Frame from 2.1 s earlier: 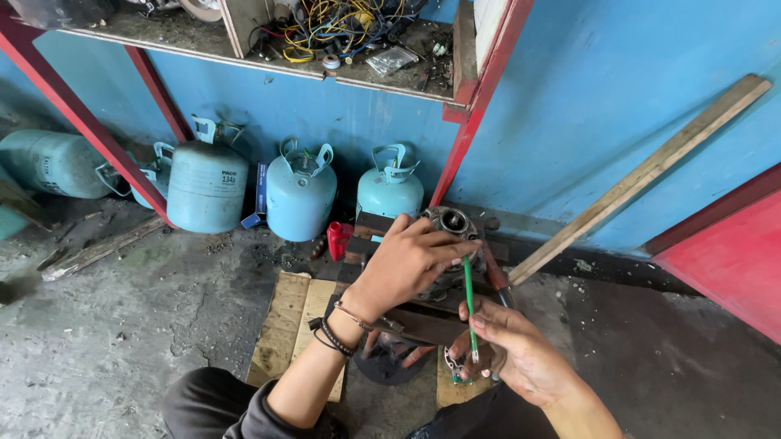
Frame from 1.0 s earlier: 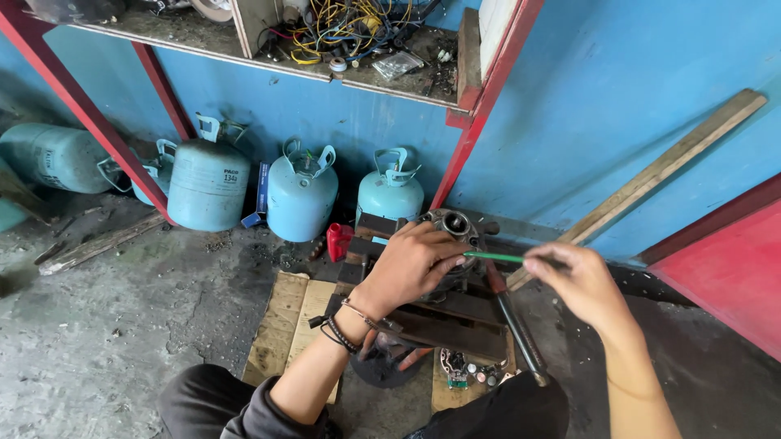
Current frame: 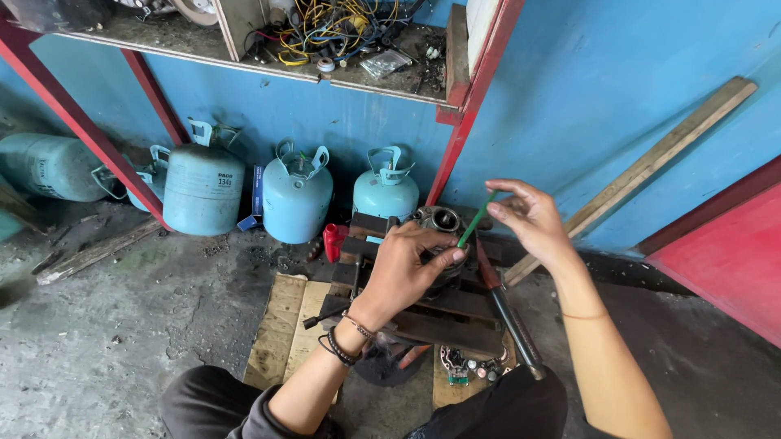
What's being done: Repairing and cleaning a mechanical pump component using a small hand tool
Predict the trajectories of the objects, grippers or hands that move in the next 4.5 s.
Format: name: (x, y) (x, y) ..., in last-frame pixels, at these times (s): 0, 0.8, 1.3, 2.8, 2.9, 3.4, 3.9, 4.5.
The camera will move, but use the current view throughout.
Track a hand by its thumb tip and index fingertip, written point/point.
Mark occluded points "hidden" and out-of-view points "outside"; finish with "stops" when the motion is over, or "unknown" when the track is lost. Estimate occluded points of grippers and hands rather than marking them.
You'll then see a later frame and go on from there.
green hex key: (475, 219) (472, 293) (447, 300) (459, 219) (462, 219) (496, 254) (473, 296) (442, 297)
left hand: (461, 254)/(456, 245) (447, 256)/(459, 245) (446, 261)/(459, 247) (452, 256)/(447, 245) (455, 254)/(449, 243) (450, 249)/(453, 240) (453, 259)/(461, 248) (445, 262)/(457, 253)
right hand: (487, 210)/(487, 185) (479, 332)/(465, 316) (435, 337)/(429, 337) (462, 180)/(462, 173) (465, 179)/(465, 171) (532, 258)/(534, 265) (479, 336)/(462, 316) (429, 330)/(419, 327)

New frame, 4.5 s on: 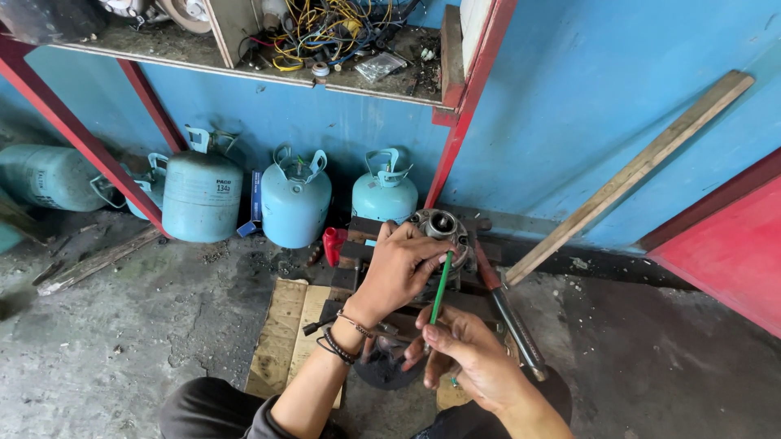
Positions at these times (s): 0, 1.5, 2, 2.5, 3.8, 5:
green hex key: (439, 296) (464, 221) (486, 266) (475, 295) (447, 303) (464, 221)
right hand: (427, 329)/(417, 326) (472, 180)/(470, 176) (520, 293)/(522, 291) (475, 345)/(491, 327) (430, 369)/(435, 345) (477, 182)/(477, 174)

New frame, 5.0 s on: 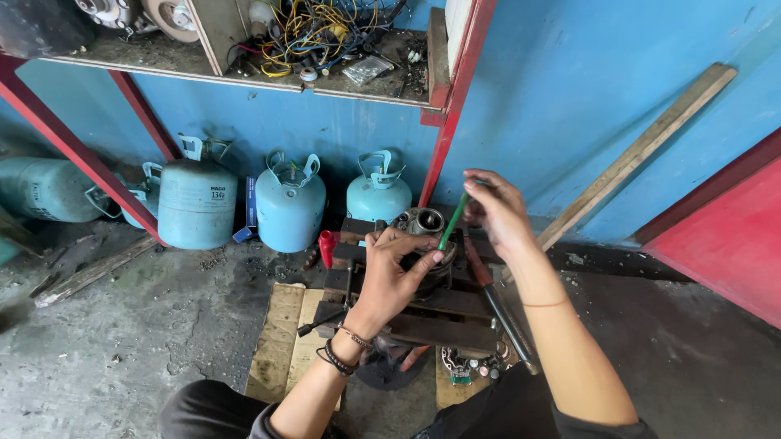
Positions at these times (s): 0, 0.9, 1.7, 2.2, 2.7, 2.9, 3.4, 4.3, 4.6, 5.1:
green hex key: (454, 219) (469, 292) (465, 232) (449, 221) (486, 246) (478, 279) (455, 301) (482, 260) (458, 225) (451, 221)
right hand: (466, 181)/(466, 172) (477, 336)/(488, 320) (489, 208)/(489, 196) (453, 187)/(456, 176) (529, 243)/(537, 238) (509, 321)/(517, 313) (447, 361)/(468, 356) (526, 276)/(531, 269) (471, 193)/(475, 183) (457, 179)/(461, 172)

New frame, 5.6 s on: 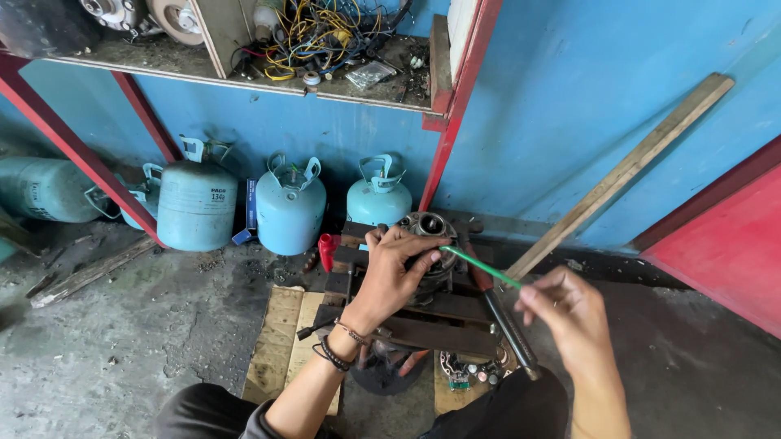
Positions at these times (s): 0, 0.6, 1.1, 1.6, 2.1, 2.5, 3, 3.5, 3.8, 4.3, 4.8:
green hex key: (486, 268) (460, 299) (444, 308) (485, 257) (451, 224) (460, 226) (481, 284) (461, 299) (456, 302) (443, 303) (467, 236)
left hand: (443, 258)/(450, 243) (440, 262)/(447, 251) (440, 268)/(452, 259) (440, 263)/(442, 250) (445, 262)/(442, 246) (444, 258)/(449, 232) (444, 262)/(457, 249) (441, 264)/(455, 254) (438, 266)/(454, 257) (437, 267)/(453, 257) (441, 263)/(444, 248)
right hand: (524, 298)/(528, 296) (463, 355)/(480, 346) (428, 377)/(449, 365) (533, 258)/(538, 255) (451, 185)/(450, 176) (479, 180)/(478, 177) (510, 325)/(511, 320) (467, 350)/(478, 341) (454, 353)/(467, 345) (433, 355)/(444, 348) (494, 206)/(494, 204)

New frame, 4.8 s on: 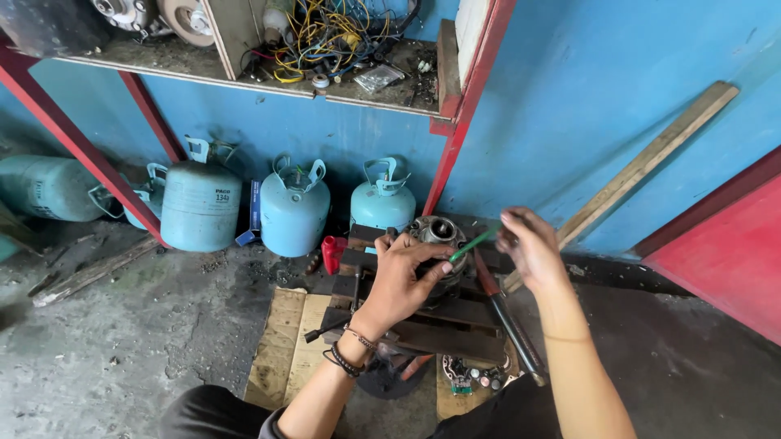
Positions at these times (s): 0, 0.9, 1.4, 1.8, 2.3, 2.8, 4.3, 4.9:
green hex key: (475, 241) (496, 250) (477, 301) (459, 310) (479, 302) (467, 237) (479, 299) (441, 309)
left hand: (450, 266)/(453, 252) (451, 260)/(464, 244) (450, 269)/(464, 262) (446, 272)/(463, 266) (451, 272)/(464, 263) (455, 269)/(457, 248) (453, 269)/(464, 259) (448, 275)/(462, 270)
right hand: (501, 213)/(501, 211) (537, 243)/(537, 247) (485, 348)/(495, 337) (446, 370)/(456, 352) (497, 354)/(496, 335) (477, 197)/(475, 195) (494, 349)/(499, 337) (413, 375)/(419, 359)

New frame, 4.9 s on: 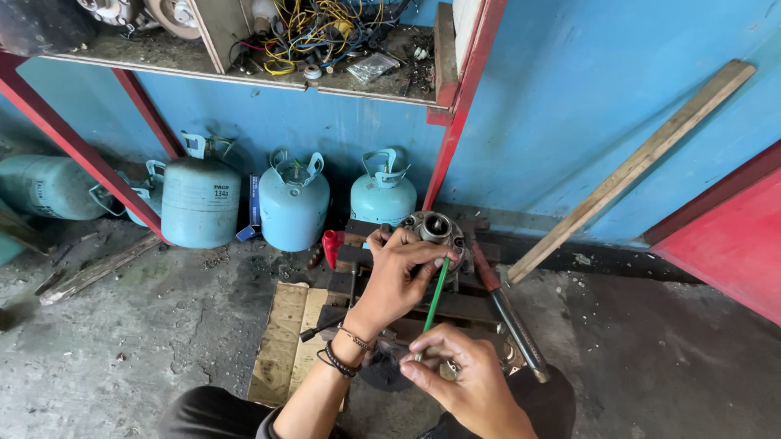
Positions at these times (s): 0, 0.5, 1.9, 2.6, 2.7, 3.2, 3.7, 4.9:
green hex key: (434, 302) (492, 272) (489, 271) (448, 303) (441, 302) (487, 249) (452, 223) (458, 304)
left hand: (441, 267)/(456, 261) (446, 264)/(455, 253) (447, 258)/(456, 245) (445, 262)/(455, 255) (444, 263)/(455, 256) (445, 259)/(451, 245) (451, 260)/(448, 240) (445, 262)/(460, 255)
right hand: (406, 370)/(412, 354) (546, 294)/(540, 284) (531, 307)/(533, 302) (428, 369)/(439, 355) (415, 371)/(427, 351) (528, 237)/(524, 235) (449, 178)/(448, 175) (447, 373)/(450, 346)

